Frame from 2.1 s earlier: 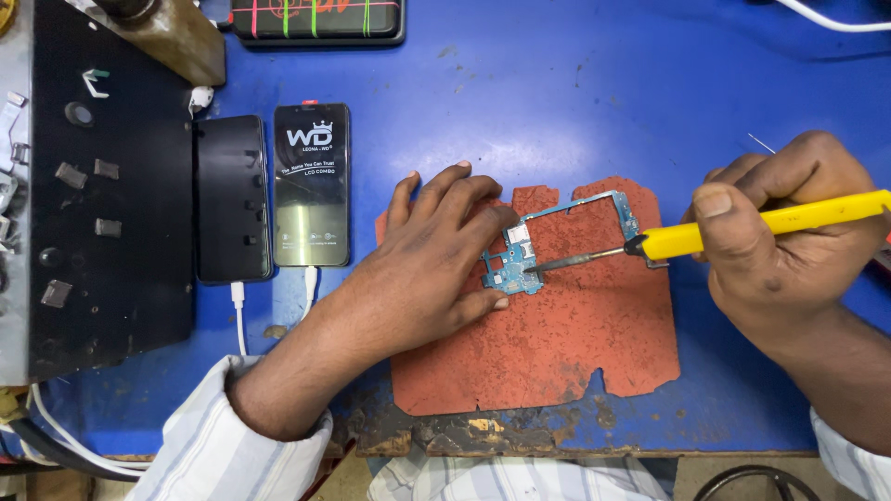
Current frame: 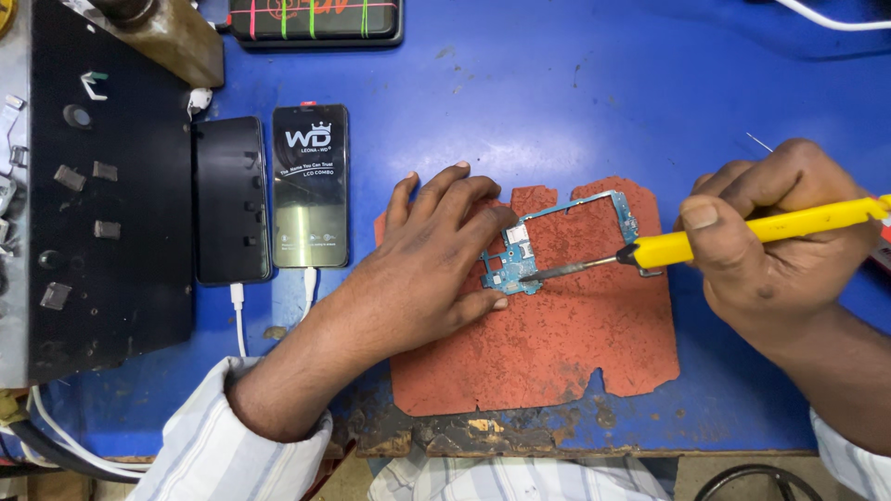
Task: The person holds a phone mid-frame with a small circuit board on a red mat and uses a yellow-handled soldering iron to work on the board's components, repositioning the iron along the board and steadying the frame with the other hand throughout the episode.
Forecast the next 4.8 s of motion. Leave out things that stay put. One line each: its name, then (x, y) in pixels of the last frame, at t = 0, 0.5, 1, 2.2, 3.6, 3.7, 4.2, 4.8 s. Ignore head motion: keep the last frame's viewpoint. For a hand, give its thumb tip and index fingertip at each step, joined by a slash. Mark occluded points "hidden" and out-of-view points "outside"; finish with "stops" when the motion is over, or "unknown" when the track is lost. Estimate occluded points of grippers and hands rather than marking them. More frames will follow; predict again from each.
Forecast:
right hand: (703, 198)/(742, 216) (706, 200)/(745, 216) (708, 198)/(746, 214) (720, 190)/(755, 211) stops

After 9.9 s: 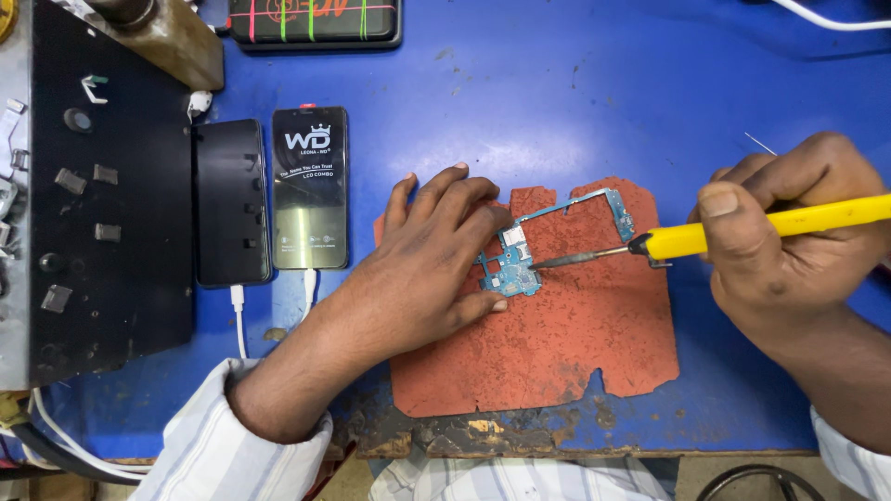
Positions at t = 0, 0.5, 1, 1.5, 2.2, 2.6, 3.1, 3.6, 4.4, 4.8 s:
right hand: (718, 187)/(756, 207) (711, 188)/(750, 206) (706, 189)/(748, 206) (704, 186)/(744, 207) (706, 189)/(747, 206) (704, 189)/(743, 207) (701, 193)/(743, 210) (702, 192)/(742, 213) (709, 187)/(747, 206) (709, 185)/(750, 204)

